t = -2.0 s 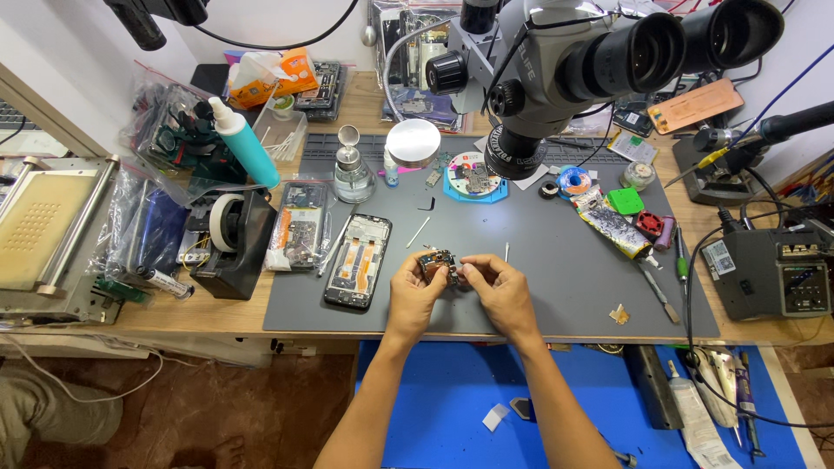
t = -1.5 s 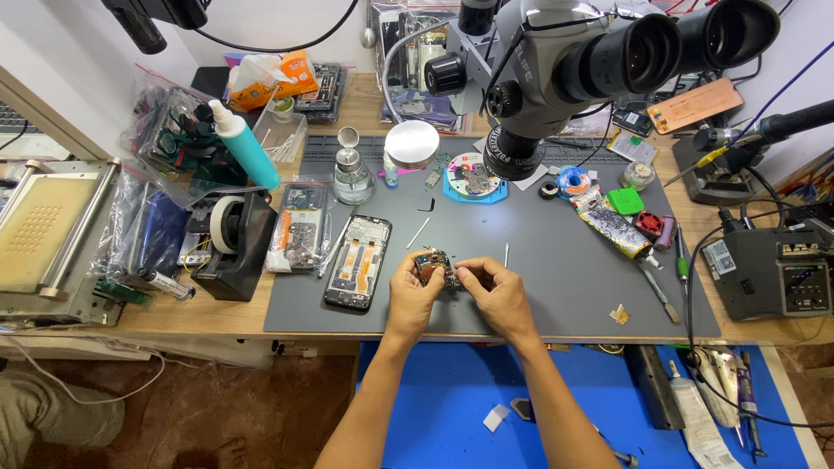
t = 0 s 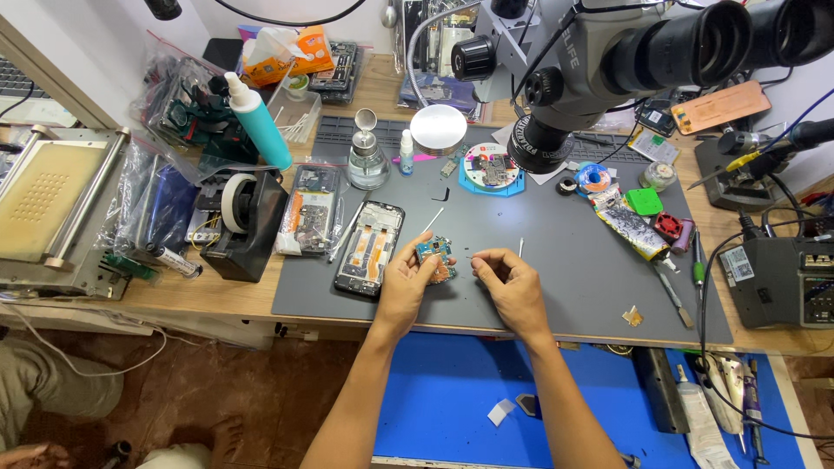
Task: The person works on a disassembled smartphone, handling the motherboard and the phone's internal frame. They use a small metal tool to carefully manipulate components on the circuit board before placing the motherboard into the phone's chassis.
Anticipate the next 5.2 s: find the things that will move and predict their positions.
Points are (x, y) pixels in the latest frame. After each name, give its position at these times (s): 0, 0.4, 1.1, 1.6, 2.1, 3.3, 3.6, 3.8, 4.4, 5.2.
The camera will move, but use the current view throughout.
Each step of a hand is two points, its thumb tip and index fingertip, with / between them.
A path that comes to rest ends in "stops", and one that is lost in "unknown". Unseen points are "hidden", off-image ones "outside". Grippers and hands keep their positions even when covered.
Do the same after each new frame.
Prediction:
smartphone motherboard with copper foil: (437, 258) (452, 254) (456, 255) (451, 255) (452, 255) stops
left hand: (437, 260)/(431, 232) (456, 254)/(451, 236) (465, 260)/(458, 243) (463, 260)/(455, 243) (463, 262)/(458, 245) (464, 262)/(461, 248) stops

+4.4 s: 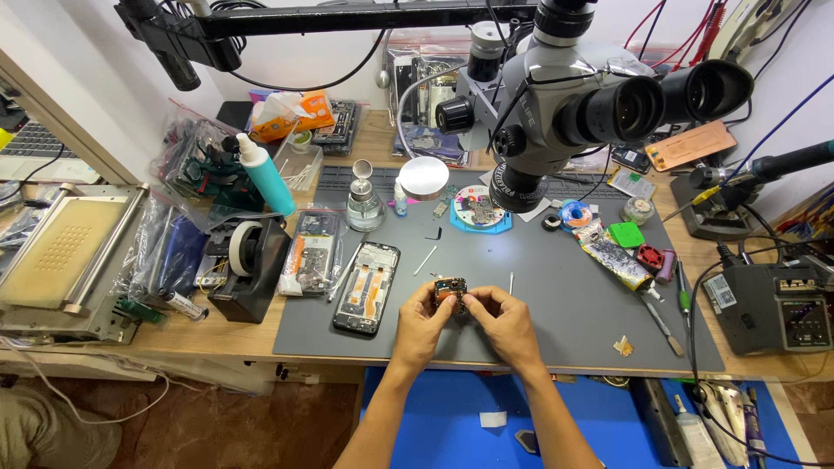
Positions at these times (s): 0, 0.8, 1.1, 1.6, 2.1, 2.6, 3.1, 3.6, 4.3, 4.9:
smartphone motherboard with copper foil: (450, 289) (451, 290) (451, 290) (452, 289) (453, 292) (456, 293) (456, 293) (445, 292) (346, 293) (391, 294)
tiny camera module: hidden hidden hidden hidden (441, 277) (441, 277) (441, 277) (441, 277) (441, 277) (457, 283)
left hand: (459, 297)/(457, 282) (459, 296)/(457, 278) (459, 296)/(458, 280) (462, 298)/(459, 281) (462, 300)/(461, 284) (463, 303)/(462, 286) (462, 303)/(462, 285) (456, 296)/(447, 278) (352, 294)/(340, 282) (388, 302)/(387, 288)
right hand: (466, 300)/(465, 295) (467, 299)/(466, 293) (465, 298)/(464, 294) (463, 299)/(463, 294) (463, 300)/(464, 296) (465, 301)/(462, 292) (467, 301)/(465, 299) (473, 292)/(469, 283) (464, 293)/(461, 287) (432, 274)/(435, 270)

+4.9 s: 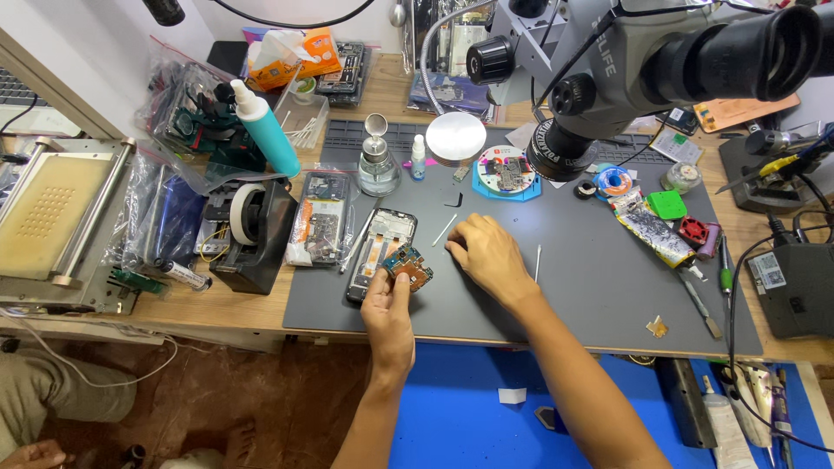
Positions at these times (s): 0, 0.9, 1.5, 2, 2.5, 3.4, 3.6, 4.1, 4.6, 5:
smartphone motherboard with copper foil: (408, 267) (457, 257) (466, 256) (470, 253) (471, 255) (468, 262) (469, 262) stops
tiny camera module: (480, 257) (505, 267) (492, 262) hidden hidden hidden hidden hidden hidden hidden
left hand: (405, 276)/(404, 261) (447, 258)/(441, 239) (447, 257)/(443, 246) (461, 264)/(458, 250) (450, 258)/(455, 255) stops
right hand: (451, 245)/(455, 241) (510, 268)/(507, 261) (494, 265)/(495, 258) (477, 261)/(476, 252) (482, 260)/(483, 251) (483, 261)/(480, 254) (483, 262)/(482, 255) (474, 267)/(474, 257) (469, 268)/(468, 260) (479, 263)/(484, 244)

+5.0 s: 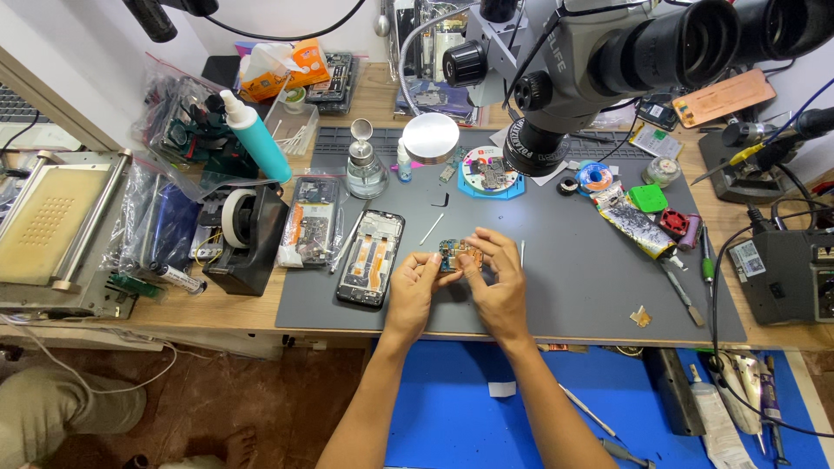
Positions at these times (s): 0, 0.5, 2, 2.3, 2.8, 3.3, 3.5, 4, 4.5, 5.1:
smartphone motherboard with copper foil: (460, 255) (458, 256) (463, 255) (463, 256) (464, 255) (458, 256) (456, 257) (457, 259) (459, 258) (372, 271)
left hand: (438, 254)/(443, 256) (437, 256)/(441, 254) (441, 258)/(445, 255) (441, 260)/(446, 251) (444, 259)/(449, 254) (438, 256)/(442, 254) (436, 257)/(440, 257) (437, 259)/(439, 257) (439, 260)/(439, 253) (361, 269)/(357, 251)
right hand: (462, 256)/(466, 238) (468, 256)/(470, 236) (453, 266)/(454, 261) (457, 262)/(457, 257) (456, 264)/(454, 259) (470, 256)/(474, 238) (476, 254)/(473, 240) (474, 254)/(469, 242) stops

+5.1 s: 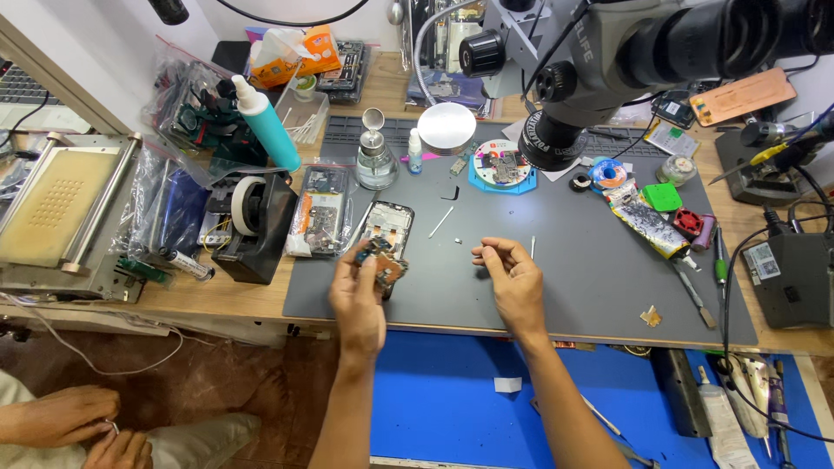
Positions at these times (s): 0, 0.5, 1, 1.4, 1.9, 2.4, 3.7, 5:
smartphone motherboard with copper foil: (382, 263) (398, 267) (444, 250) (458, 242) (457, 245) (454, 247) stops
tiny camera module: (457, 240) (472, 244) (487, 248) (485, 248) hidden hidden hidden hidden
left hand: (371, 261)/(368, 243) (394, 268)/(385, 245) (441, 249)/(434, 231) (464, 249)/(453, 231) (466, 250)/(458, 233) (468, 251)/(455, 234) (465, 256)/(452, 238) (465, 260)/(453, 239)
right hand: (486, 250)/(482, 242) (457, 239)/(460, 237) (495, 247)/(492, 240) (493, 247)/(489, 243) (485, 252)/(482, 248) (483, 254)/(481, 244) (475, 259)/(473, 253) (473, 264)/(472, 258)

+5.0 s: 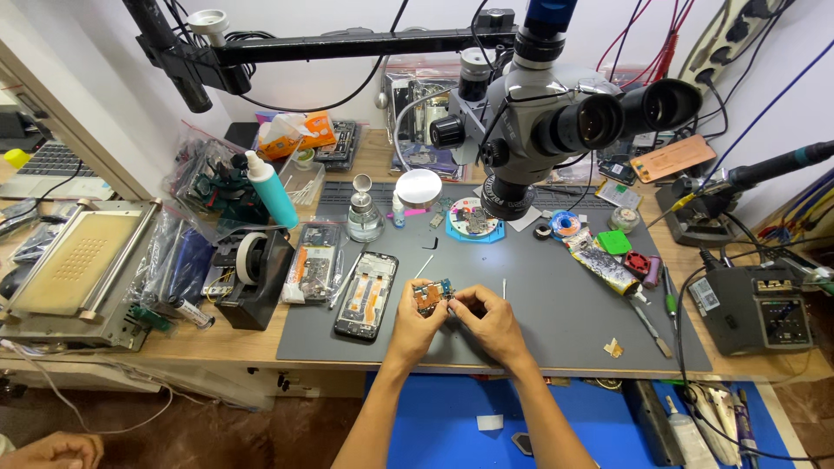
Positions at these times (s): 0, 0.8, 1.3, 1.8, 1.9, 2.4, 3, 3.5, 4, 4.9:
smartphone motherboard with copper foil: (433, 296) (433, 293) (434, 295) (432, 299) (431, 299) (429, 299) (426, 283) (426, 287) (450, 280) (462, 281)
left hand: (444, 302)/(433, 284) (447, 301)/(436, 287) (446, 305)/(436, 287) (443, 308)/(436, 289) (442, 308)/(435, 289) (442, 308)/(433, 288) (418, 287)/(421, 273) (415, 289)/(414, 279) (391, 297)/(383, 280) (385, 303)/(342, 288)
right hand: (451, 305)/(450, 300) (454, 303)/(453, 303) (454, 306)/(454, 308) (454, 308)/(453, 312) (454, 308)/(453, 312) (454, 306)/(452, 311) (462, 291)/(459, 280) (442, 296)/(442, 295) (474, 291)/(472, 289) (484, 289)/(482, 290)

